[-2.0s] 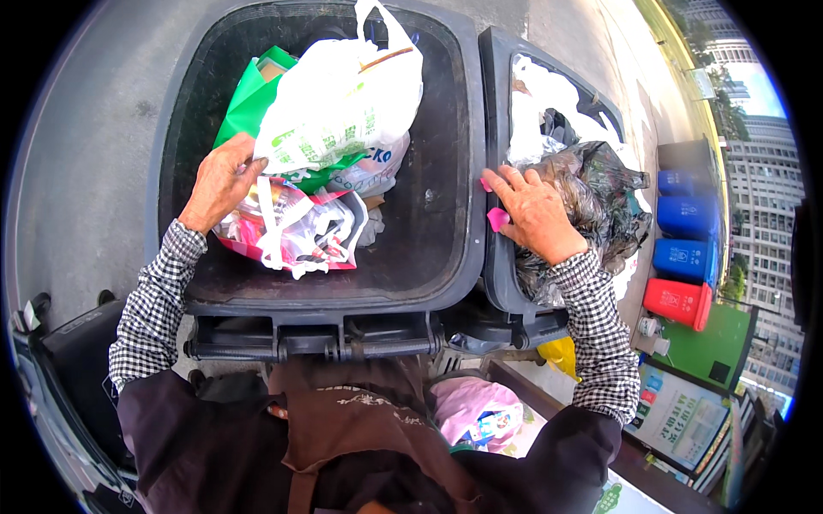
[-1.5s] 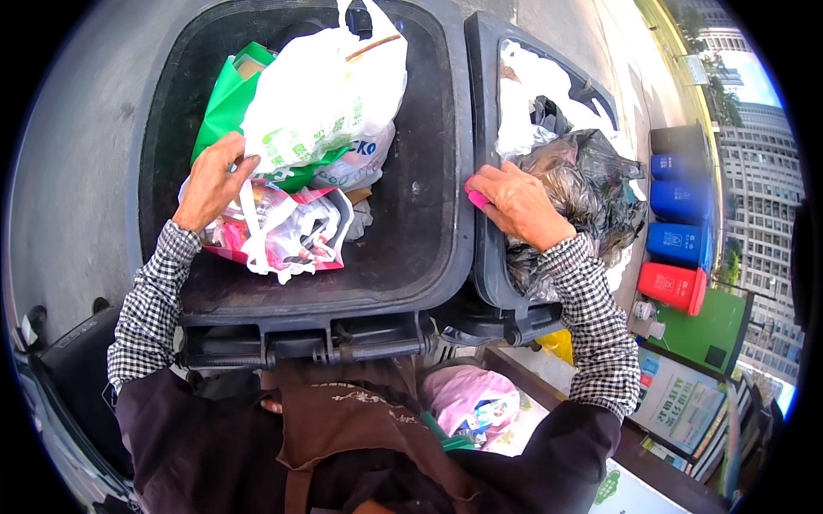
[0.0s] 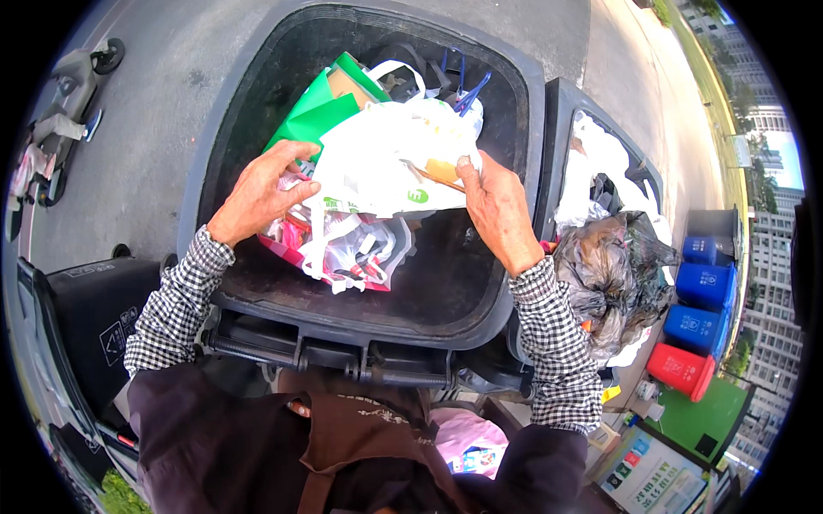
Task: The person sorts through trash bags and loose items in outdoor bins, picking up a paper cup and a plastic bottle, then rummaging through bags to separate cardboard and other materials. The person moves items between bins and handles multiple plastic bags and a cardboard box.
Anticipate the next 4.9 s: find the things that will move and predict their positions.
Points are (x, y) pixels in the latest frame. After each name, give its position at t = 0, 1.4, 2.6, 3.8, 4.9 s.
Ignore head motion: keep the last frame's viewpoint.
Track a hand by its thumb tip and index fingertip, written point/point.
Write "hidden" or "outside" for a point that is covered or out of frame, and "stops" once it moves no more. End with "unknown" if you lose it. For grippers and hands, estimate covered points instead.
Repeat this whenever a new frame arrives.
white plastic bag with green print: (392, 157) (563, 73) (631, 168) (607, 164) (627, 175)
left hand: (314, 197)/(315, 153) outside (611, 148)/(619, 128) (589, 187)/(606, 172) (613, 180)/(616, 170)
right hand: (462, 166)/(466, 162) (772, 126)/(747, 116) (656, 251)/(652, 239) (621, 215)/(630, 192) (666, 290)/(677, 270)

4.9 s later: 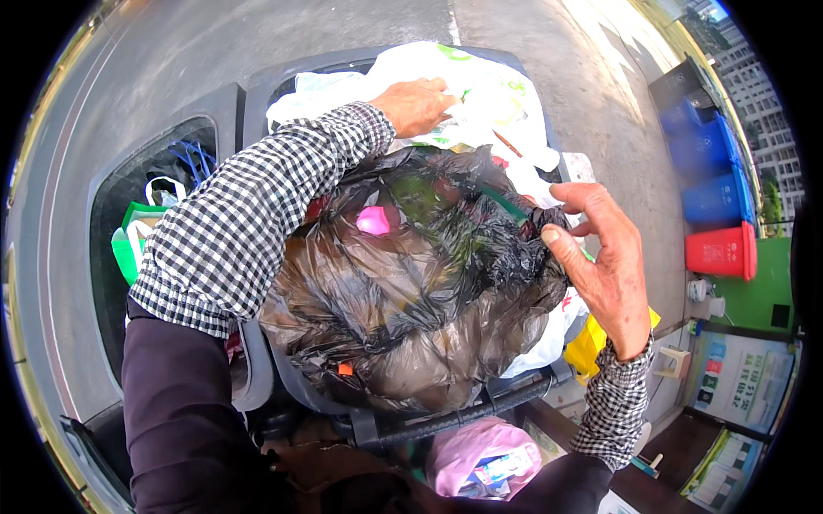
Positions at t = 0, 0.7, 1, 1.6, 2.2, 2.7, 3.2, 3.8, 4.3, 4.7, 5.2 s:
white plastic bag with green print: (469, 103) (473, 122) (452, 99) stops
green tote bag with white handles: (139, 238) (139, 238) (164, 248) (152, 246) (144, 284) (102, 275) stops
flat brown cardboard box: (172, 214) (172, 214) (172, 214) (172, 214) (178, 256) (161, 271) (182, 287) (181, 262) (121, 232) (96, 229) (155, 235)
left hand: (444, 118)/(446, 105) (392, 134)/(404, 99) (161, 193)/(159, 159) (152, 292)/(149, 289) (176, 363)/(171, 360) (142, 262)/(135, 241) (170, 318)/(169, 287) (155, 286)/(139, 250) (74, 252)/(71, 207) unknown
right hand: (549, 227)/(559, 187) (535, 236)/(542, 195) (559, 233)/(564, 198) (430, 267)/(427, 216) (173, 239)/(181, 204) (187, 303)/(168, 277) (201, 296)/(199, 274) (209, 248)/(232, 220) (167, 179)/(181, 172) (139, 183)/(130, 148) (158, 262)/(130, 209)

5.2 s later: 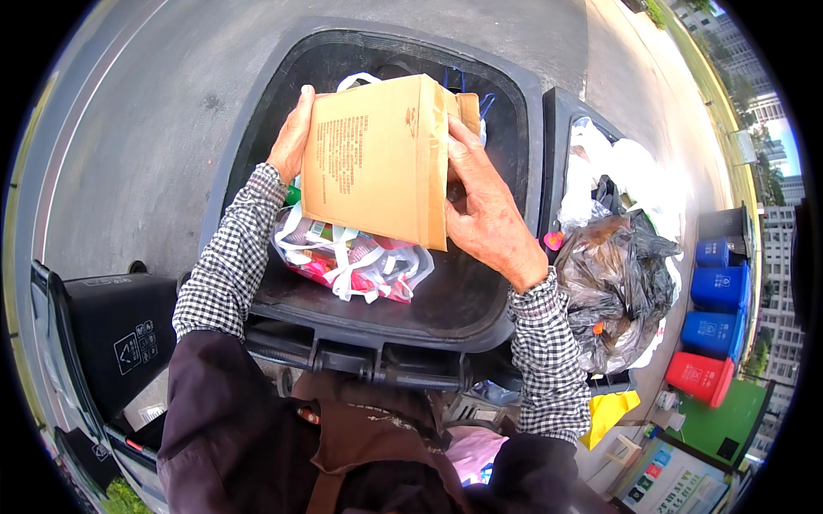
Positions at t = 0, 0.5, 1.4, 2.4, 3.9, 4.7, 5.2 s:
flat brown cardboard box: (379, 161) (384, 185) (406, 197) (220, 166) (671, 327) (637, 400) (615, 421)
left hand: (310, 87)/(342, 100) (325, 72)/(355, 97) (356, 80)/(375, 106) (139, 94)/(185, 79) (657, 73)/(638, 61) (523, 88)/(506, 83) (470, 102)/(457, 101)
right hand: (431, 194)/(433, 127) (408, 228)/(400, 185) (420, 237)/(421, 198) (466, 272)/(455, 263) (640, 377)/(640, 352) (603, 415)/(595, 411) (580, 440)/(570, 436)

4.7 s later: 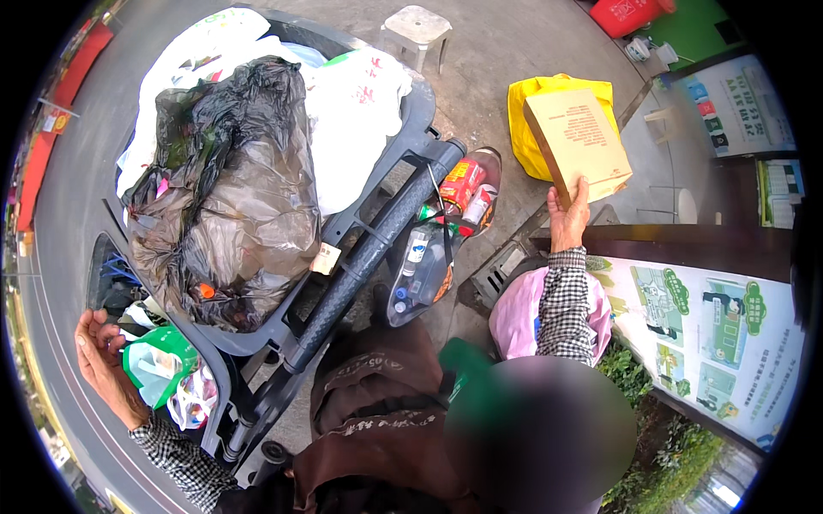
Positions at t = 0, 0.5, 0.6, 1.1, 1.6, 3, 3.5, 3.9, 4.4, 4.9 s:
green tote bag with white handles: (161, 364) (161, 364) (161, 364) (161, 364) (161, 364) (194, 348) (199, 354) (190, 357) stops
flat brown cardboard box: (579, 141) (589, 186) (598, 228) (560, 305) (563, 337) hidden hidden hidden hidden hidden
left hand: (81, 331)/(89, 308) (106, 331)/(114, 314) (103, 315)/(111, 300) (86, 318)/(93, 302) (134, 411)/(133, 394) (212, 405)/(206, 400) (226, 412)/(223, 409) (222, 419)/(220, 417) stops
right hand: (583, 179)/(574, 179) (596, 224)/(586, 225) (600, 262)/(589, 263) (545, 343)/(563, 332) (636, 194)/(636, 188) outside (124, 448)/(138, 445) (181, 336)/(171, 325) (229, 367)/(212, 373) (235, 373)/(220, 374)

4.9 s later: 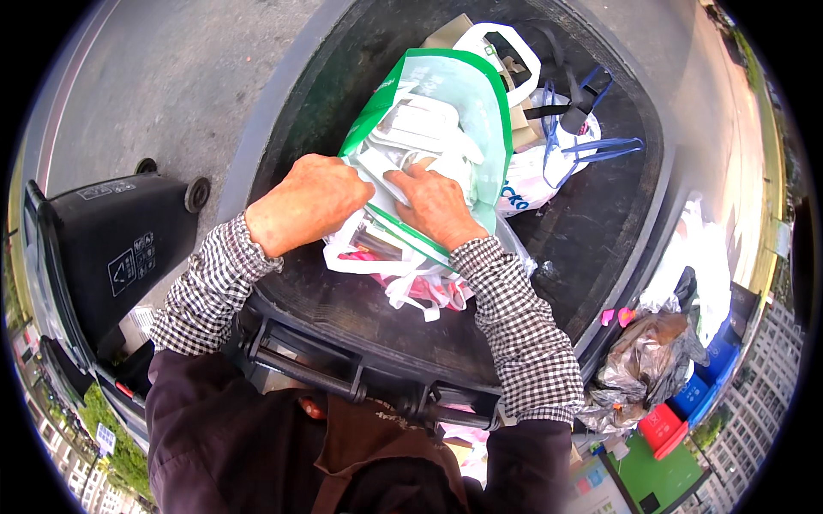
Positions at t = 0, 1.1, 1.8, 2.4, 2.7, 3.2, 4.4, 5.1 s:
green tote bag with white handles: (431, 141) (444, 128) (474, 78) (722, 279) (694, 246) (665, 231) (640, 201) (657, 229)
left hand: (344, 204)/(347, 195) (362, 182)/(355, 178) outside/(394, 12) unknown
right hand: (402, 205)/(390, 177) (492, 150)/(514, 138) (468, 112)/(492, 96) (749, 283)/(751, 265) (672, 300)/(662, 285) (705, 255)/(718, 244) (667, 251)/(689, 266) (680, 265)/(702, 268)

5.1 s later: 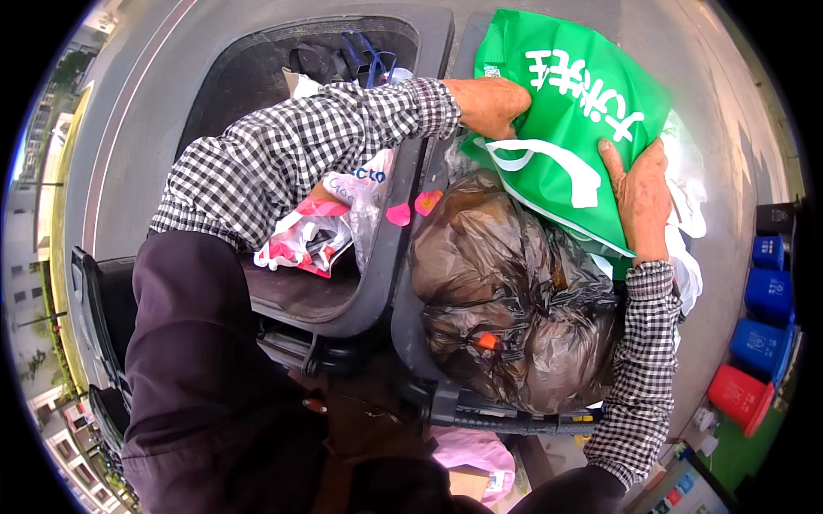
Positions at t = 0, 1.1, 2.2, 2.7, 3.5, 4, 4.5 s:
green tote bag with white handles: (566, 128) (630, 126) (591, 124) stops
large clear bottle with gold label: hidden hidden (367, 148) (408, 178) (546, 280) (568, 456) (504, 368)
small clear bottle with blue and white label: hidden hidden hidden hidden (303, 160) (277, 165) (249, 124)
left hand: (508, 135)/(503, 115) (361, 217)/(358, 208) (303, 180)/(304, 130) (300, 180)/(301, 158) (279, 199)/(297, 177) (261, 175)/(290, 146) (244, 138)/(252, 107)
right hand: (601, 141)/(650, 137) (628, 198)/(679, 155) (293, 180)/(320, 97) (410, 199)/(436, 166) (581, 424)/(572, 395) (517, 492)/(515, 481) (469, 387)/(462, 382)

